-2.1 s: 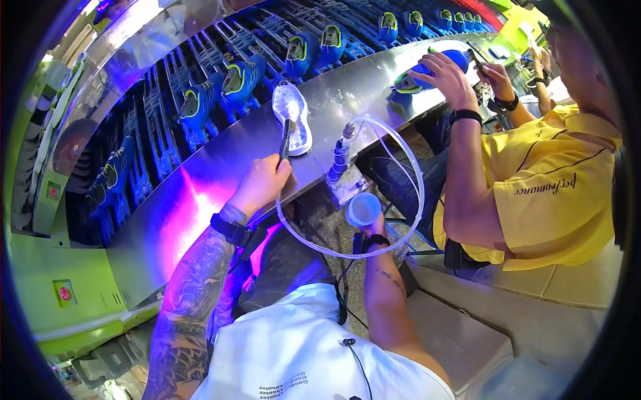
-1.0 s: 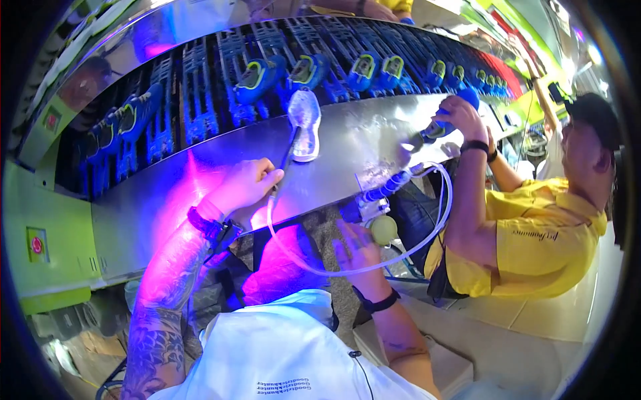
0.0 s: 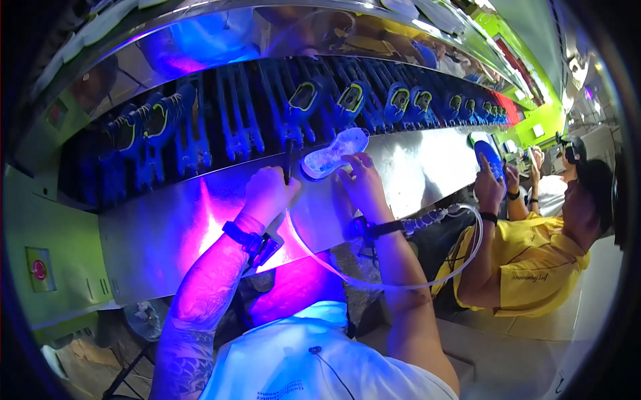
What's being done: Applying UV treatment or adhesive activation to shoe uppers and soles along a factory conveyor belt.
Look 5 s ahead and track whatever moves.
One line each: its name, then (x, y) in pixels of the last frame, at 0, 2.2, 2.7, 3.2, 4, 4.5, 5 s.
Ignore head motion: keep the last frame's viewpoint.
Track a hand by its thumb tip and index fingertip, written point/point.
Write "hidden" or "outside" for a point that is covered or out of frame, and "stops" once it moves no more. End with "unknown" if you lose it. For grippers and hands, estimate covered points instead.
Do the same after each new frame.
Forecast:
black glue brush with hose: (288, 165) (314, 178) (322, 168) (319, 179) (319, 187) (205, 252) (236, 273)
white shoe sole: (335, 153) (322, 153) stops
blue shoe upper on last: (160, 118) (160, 118) (160, 118) (160, 118) (170, 143) (170, 293) (201, 317)
right hand: (342, 173)/(347, 157) (316, 193)/(308, 188) (321, 174)/(316, 173) (318, 191)/(315, 185) (321, 201)/(316, 193) (228, 264)/(219, 244) (250, 279)/(242, 264)

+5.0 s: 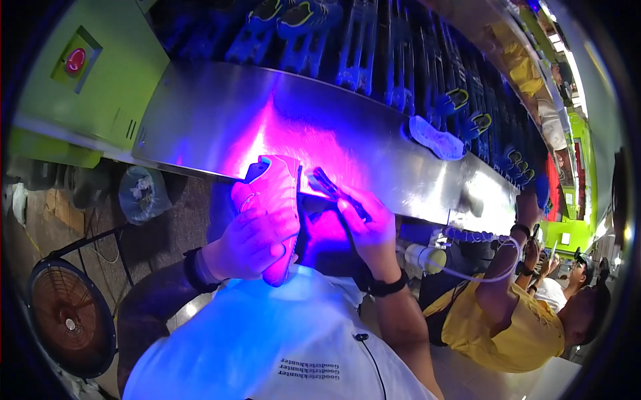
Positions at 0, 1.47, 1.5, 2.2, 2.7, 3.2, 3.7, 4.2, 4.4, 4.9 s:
black glue brush with hose: (334, 190) (315, 189) (316, 189) (339, 229) (368, 211) (362, 167) (334, 154) (338, 159) (334, 165) (327, 193)
blue shoe upper on last: (272, 215) (269, 217) (269, 216) (284, 211) (309, 186) (313, 143) (275, 152) (280, 186) (277, 182) (272, 171)
left hand: (287, 252)/(290, 245) (283, 274)/(290, 266) (282, 273)/(289, 266) (301, 247)/(299, 220) (333, 218)/(319, 147) (325, 176)/(312, 85) (273, 206)/(264, 120) (268, 250)/(264, 153) (263, 247)/(260, 149) (266, 216)/(247, 129)
right hand: (345, 203)/(345, 185) (325, 212)/(326, 194) (325, 209)/(327, 191) (353, 250)/(353, 227) (376, 240)/(385, 213) (373, 192)/(382, 167) (343, 183)/(348, 157) (354, 190)/(357, 163) (346, 197)/(349, 169) (339, 216)/(345, 190)

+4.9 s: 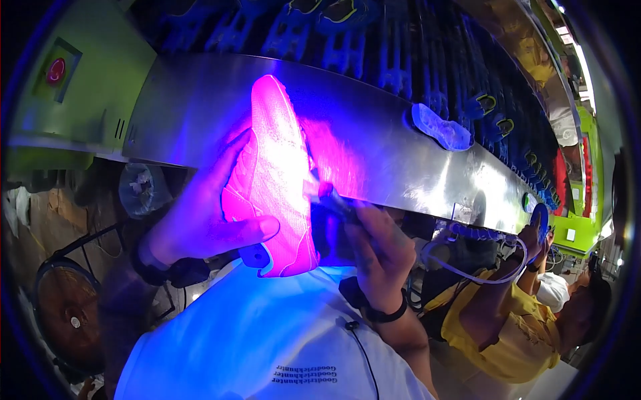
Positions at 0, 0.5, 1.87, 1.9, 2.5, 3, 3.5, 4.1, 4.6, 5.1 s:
black glue brush with hose: (337, 203) (335, 185) (353, 155) (351, 153) (350, 168) (343, 189) (354, 169) (341, 177) (390, 156) (399, 151)
blue shoe upper on last: (274, 180) (272, 179) (270, 157) (268, 158) (272, 181) (267, 191) (269, 188) (261, 160) (330, 77) (440, 85)
left hand: (269, 231)/(245, 130) (268, 217)/(243, 127) (222, 155)/(247, 140) (222, 158)/(247, 143) (234, 178)/(275, 193) (238, 193)/(284, 216) (229, 162)/(264, 171) (222, 125)/(251, 139) (326, 77)/(317, 43) (442, 94)/(440, 73)
right hand: (350, 228)/(357, 202) (353, 213)/(356, 188) (386, 183)/(386, 154) (388, 181)/(388, 152) (387, 186)/(386, 160) (373, 200)/(371, 173) (370, 191)/(372, 164) (371, 199)/(372, 176) (391, 174)/(397, 160) (400, 166)/(405, 154)

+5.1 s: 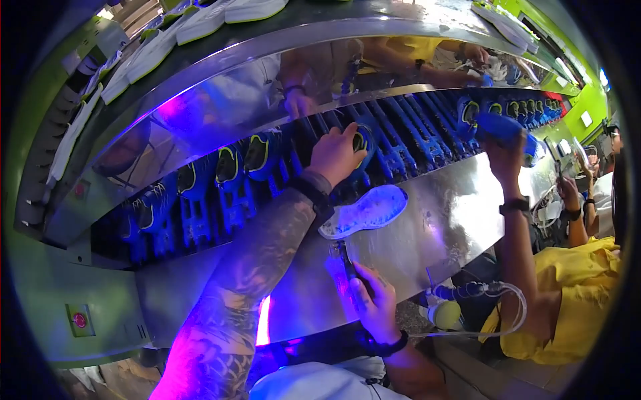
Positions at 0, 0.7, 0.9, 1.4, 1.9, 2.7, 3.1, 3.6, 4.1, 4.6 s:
black glue brush with hose: (348, 265) (352, 272) (345, 267) (378, 242) (256, 329) (265, 326) (266, 338) (259, 335) (268, 368) (268, 370)
blue shoe upper on last: (356, 150) (367, 162) stops
blue shoe upper on last: (228, 166) (228, 166) (234, 173) (200, 285) (220, 362) (252, 365) (250, 364) (248, 364) (237, 368) (220, 362)
left hand: (367, 154)/(352, 132) (334, 142)/(322, 137) (248, 148)/(238, 146) (186, 287)/(162, 254) (257, 379)/(191, 382) outside outside outside (254, 393)/(241, 389) (251, 374)/(193, 356)
right hand: (355, 279)/(356, 263) (357, 287)/(358, 270) (351, 283)/(354, 266) (384, 257)/(384, 239) (269, 341)/(265, 325) (278, 335)/(276, 321) (281, 355)/(278, 337) (278, 352)/(272, 337) (285, 380)/(274, 364) (286, 387)/(274, 370)

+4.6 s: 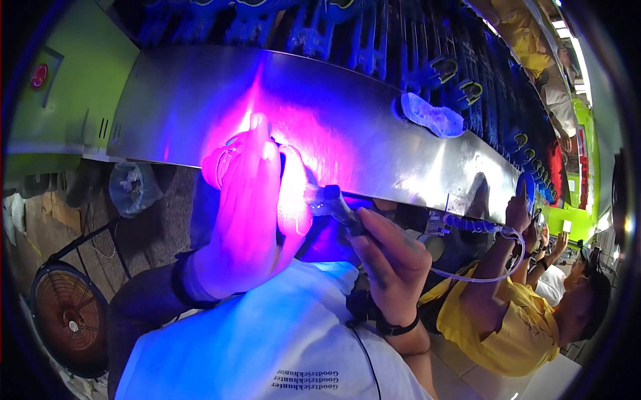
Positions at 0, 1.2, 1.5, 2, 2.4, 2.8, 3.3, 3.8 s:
black glue brush with hose: (342, 211) (317, 130) (329, 134) (325, 167) (323, 203) (320, 172) (318, 183) (336, 161)
blue shoe upper on last: (268, 182) (252, 140) (263, 179) (257, 172) (255, 172) (251, 170) (240, 148) (251, 148)
left hand: (301, 215)/(271, 144) (244, 203)/(235, 100) (250, 255)/(240, 146) (249, 247)/(238, 129) (259, 218)/(233, 126) (253, 204)/(223, 117) (229, 136)/(224, 101) (219, 139)/(227, 109)
right hand: (354, 243)/(361, 211) (339, 165)/(340, 134) (346, 174)/(354, 141) (337, 202)/(342, 170) (336, 226)/(342, 200) (340, 204)/(343, 175) (341, 210)/(338, 185) (362, 196)/(365, 170)

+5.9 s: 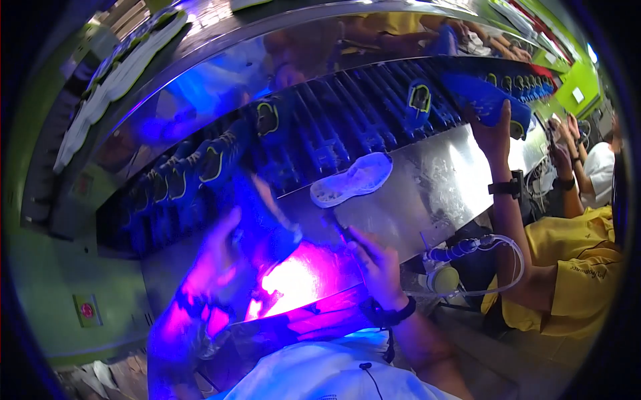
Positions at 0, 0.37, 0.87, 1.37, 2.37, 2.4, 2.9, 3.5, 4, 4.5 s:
black glue brush with hose: (344, 233) (353, 221) (357, 228) (354, 216) (264, 303) (264, 304) (277, 339) (269, 340) (272, 346) (257, 322)
blue shoe upper on last: (258, 222) (337, 122) (343, 129) stops
blue shoe upper on last: (265, 118) (265, 118) (298, 145) (294, 151) stops
blue shoe upper on last: (217, 158) (217, 158) (217, 158) (223, 174) (261, 341) (261, 341) (257, 343) (260, 339) (253, 335) (245, 305)
left hand: (239, 209)/(251, 203) (346, 127)/(326, 99) (310, 141)/(300, 119) (235, 199)/(206, 164) (282, 381)/(266, 384) (282, 381)/(268, 384) (276, 374)/(262, 380) (280, 364)/(247, 377) (266, 352)/(214, 348) (226, 331)/(182, 306)
right hand: (350, 249)/(350, 228) (359, 235)/(361, 219) (365, 237)/(364, 222) (362, 233)/(360, 218) (277, 314)/(277, 300) (278, 315)/(278, 302) (292, 351)/(282, 334) (287, 351)/(276, 332) (291, 363)/(279, 343) (283, 338)/(257, 326)

